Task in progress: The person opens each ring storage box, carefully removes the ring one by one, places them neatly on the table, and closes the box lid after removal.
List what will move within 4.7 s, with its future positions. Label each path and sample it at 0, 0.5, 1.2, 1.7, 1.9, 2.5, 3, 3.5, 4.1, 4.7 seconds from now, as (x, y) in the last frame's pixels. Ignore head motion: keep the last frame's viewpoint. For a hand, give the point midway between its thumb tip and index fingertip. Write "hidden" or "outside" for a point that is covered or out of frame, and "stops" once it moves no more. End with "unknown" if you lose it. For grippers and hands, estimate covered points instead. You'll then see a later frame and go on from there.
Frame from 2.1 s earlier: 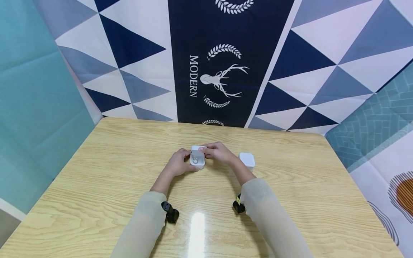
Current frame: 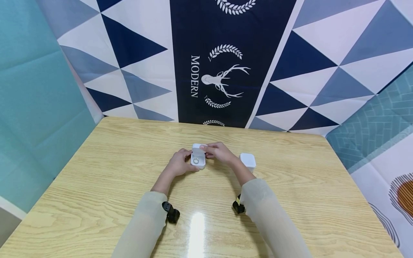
right hand: (208, 148) (208, 148) (209, 148) (212, 150) (213, 153) (212, 156) (210, 158) (207, 159) (205, 159) (204, 160)

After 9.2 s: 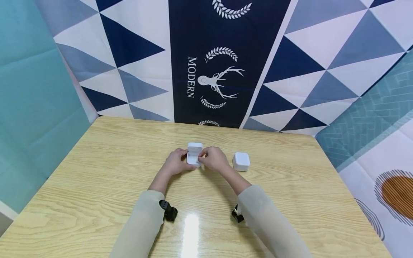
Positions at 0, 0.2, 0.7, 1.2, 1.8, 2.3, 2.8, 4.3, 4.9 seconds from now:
small metal ring: (198, 161) (199, 162) (200, 163) (199, 164) (198, 165) (196, 166) (193, 168) (188, 176) (186, 179)
right hand: (205, 159) (206, 159) (207, 160) (206, 161) (205, 163) (204, 165) (202, 167) (195, 176) (193, 178)

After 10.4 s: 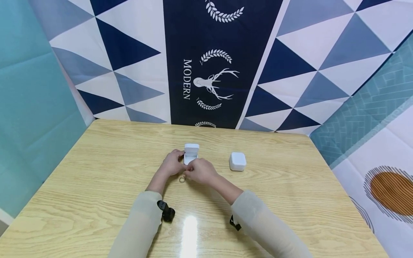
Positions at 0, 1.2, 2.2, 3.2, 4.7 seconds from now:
right hand: (193, 175) (203, 160) (206, 146) (201, 144) (200, 148)

